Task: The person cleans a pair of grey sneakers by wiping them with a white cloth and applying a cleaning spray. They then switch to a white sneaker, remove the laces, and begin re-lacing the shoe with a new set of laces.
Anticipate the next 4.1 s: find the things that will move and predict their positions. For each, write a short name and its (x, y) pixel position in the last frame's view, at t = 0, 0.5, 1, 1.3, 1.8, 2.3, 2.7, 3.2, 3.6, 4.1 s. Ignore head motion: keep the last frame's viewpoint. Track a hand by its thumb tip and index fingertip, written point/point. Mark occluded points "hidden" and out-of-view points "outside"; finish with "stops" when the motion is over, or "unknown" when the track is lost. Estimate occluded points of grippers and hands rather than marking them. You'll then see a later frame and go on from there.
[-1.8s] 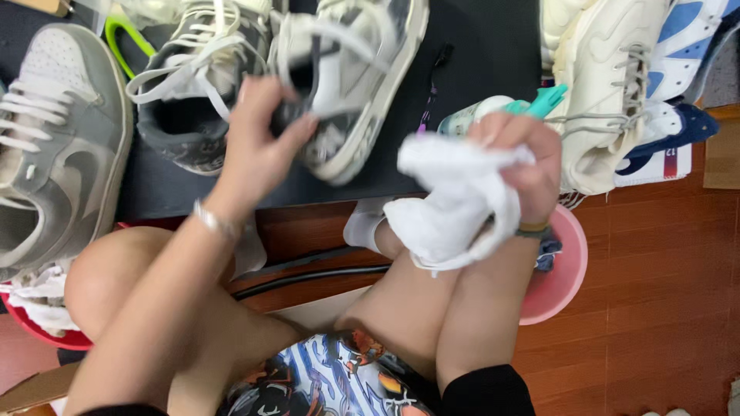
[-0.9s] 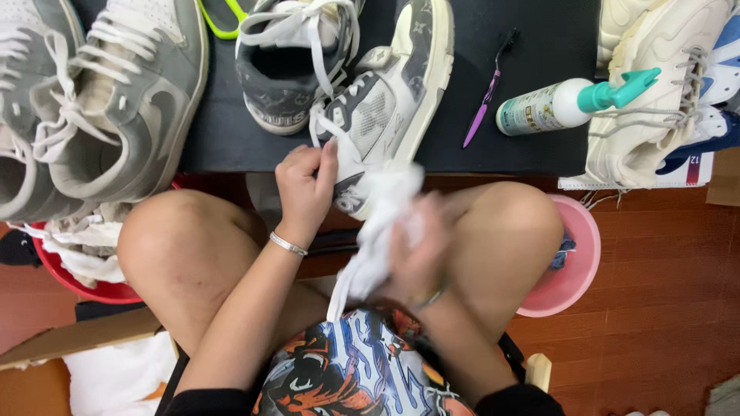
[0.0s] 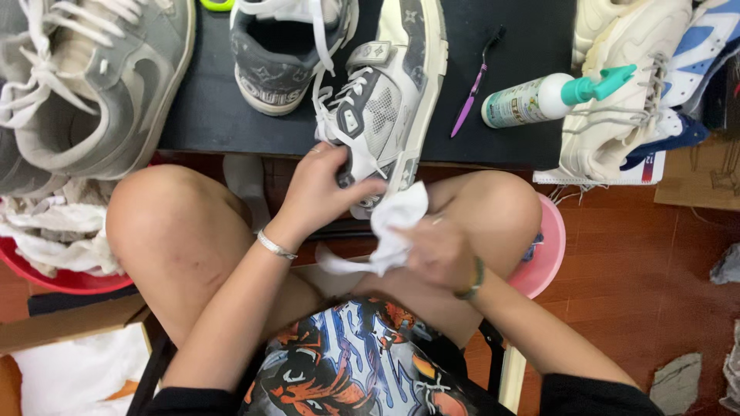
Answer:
grey and white monogram sneaker: (387, 104) (376, 137) (385, 151) (401, 173) (397, 190) (373, 126) (371, 111) (400, 171) (410, 109) (410, 46)
white cloth: (393, 225) (426, 81) (447, 130) (427, 80) (462, 101) (496, 129) (392, 227) (473, 158) (404, 244) (454, 127)
left hand: (376, 178)/(351, 170) (370, 217)/(368, 214) (372, 241)/(365, 238) (367, 229)/(369, 224) (367, 226)/(371, 214) (373, 220)/(365, 221) (380, 207)/(366, 190) (348, 217)/(352, 211) (410, 158)/(380, 162) (445, 114)/(428, 120)
right hand: (417, 235)/(403, 213) (449, 98)/(446, 75) (382, 150)/(364, 139) (439, 91)/(423, 77) (447, 117)/(434, 106) (531, 124)/(532, 98) (395, 241)/(397, 225) (459, 195)/(469, 166) (452, 199)/(454, 188) (500, 147)/(529, 139)

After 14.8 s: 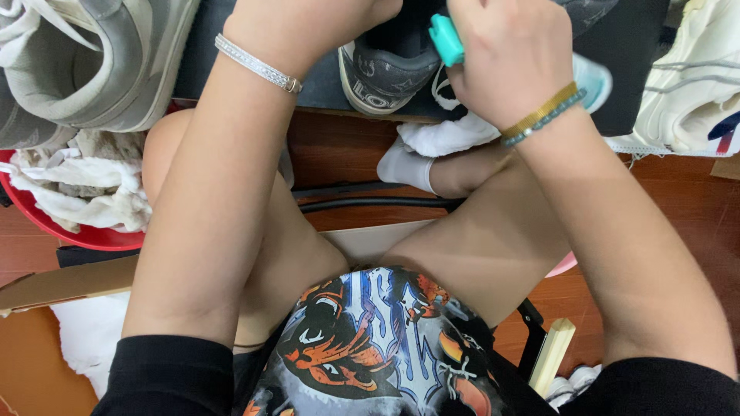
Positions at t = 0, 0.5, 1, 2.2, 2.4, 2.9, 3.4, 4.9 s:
grey and white monogram sneaker: (584, 12) (584, 12) (584, 12) (584, 12) outside outside outside outside
grey and white monogram sneaker: hidden hidden (411, 32) outside outside outside outside outside
spray bottle with teal trigger: (543, 69) (550, 82) (557, 97) (665, 7) stops
light grey Nike sneaker: hidden hidden outside outside outside outside outside (79, 8)

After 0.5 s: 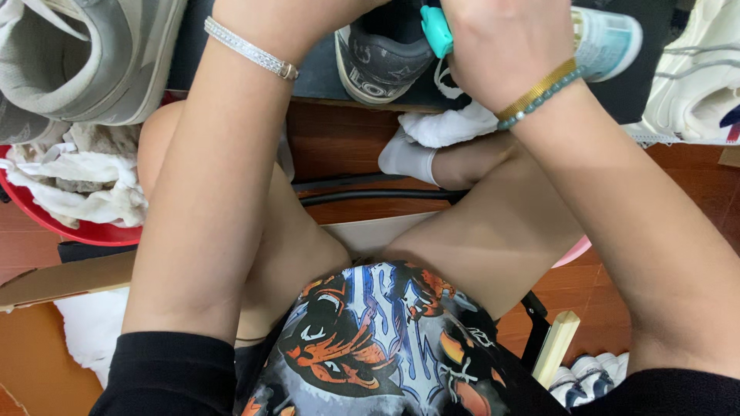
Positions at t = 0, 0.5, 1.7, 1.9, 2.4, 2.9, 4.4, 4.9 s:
grey and white monogram sneaker: hidden (409, 18) outside outside outside outside outside outside
spray bottle with teal trigger: (555, 69) (562, 84) outside stops
light grey Nike sneaker: hidden outside outside outside outside outside outside (44, 8)

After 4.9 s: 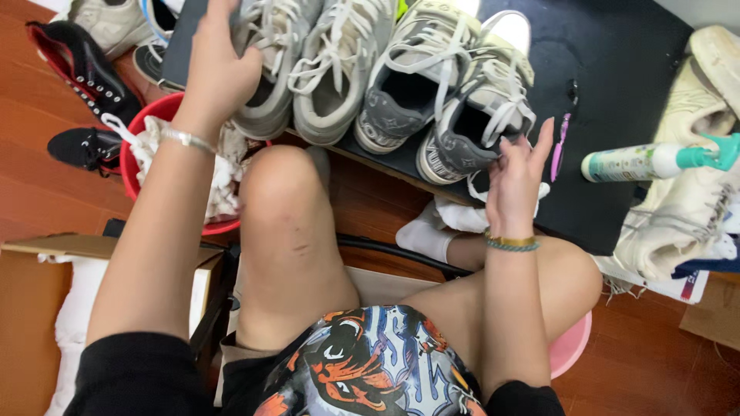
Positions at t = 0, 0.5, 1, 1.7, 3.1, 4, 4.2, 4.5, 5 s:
grey and white monogram sneaker: (480, 102) (507, 111) (500, 106) stops
grey and white monogram sneaker: (414, 72) (440, 69) stops
white cloth: (468, 214) (468, 214) (468, 214) (468, 214) (464, 246) (400, 214) (401, 216) (412, 215) (441, 215)
chunky white sneaker with grey laces: (676, 220) (676, 220) (676, 220) (696, 213) (583, 147) (575, 153) stops
chunky white sneaker with grey laces: (694, 110) (694, 110) hidden hidden hidden (690, 141) (700, 155) (726, 185) outside
light grey Nike sneaker: (272, 60) (296, 47) stops
left hand: (259, 43)/outside (423, 134)/(432, 119) (426, 139)/(429, 141) (456, 141)/(484, 124) (471, 247)/(487, 217) (396, 249)/(409, 229) (395, 249)/(403, 232) (407, 248)/(412, 234) (554, 273)/(563, 229)
right hand: (504, 148)/(545, 122) (474, 167)/(555, 136) (600, 227)/(623, 214) (649, 251)/(670, 257) (539, 178)/(567, 181) (675, 160)/(706, 151) (702, 174)/(727, 169) outside outside

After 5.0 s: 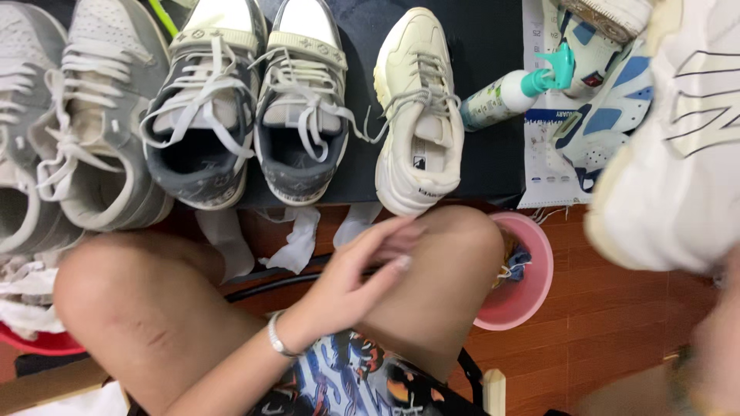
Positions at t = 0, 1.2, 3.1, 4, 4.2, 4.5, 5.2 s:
spray bottle with teal trigger: (509, 96) (509, 96) hidden hidden (420, 6) hidden hidden
chunky white sneaker with grey laces: (419, 112) (482, 126) (481, 109) (481, 109) (481, 109) (483, 109) (466, 102)
chunky white sneaker with grey laces: (676, 150) (415, 139) (408, 114) (413, 117) (407, 112) (406, 125) (353, 192)
left hand: (401, 267)/(401, 213) (384, 201)/(363, 138) (419, 188)/(430, 167) (394, 190)/(420, 144) (404, 175)/(423, 122) (395, 171)/(374, 109) (302, 250)/(288, 171)
right hand: (635, 228)/(679, 215) (454, 184)/(479, 159) unknown

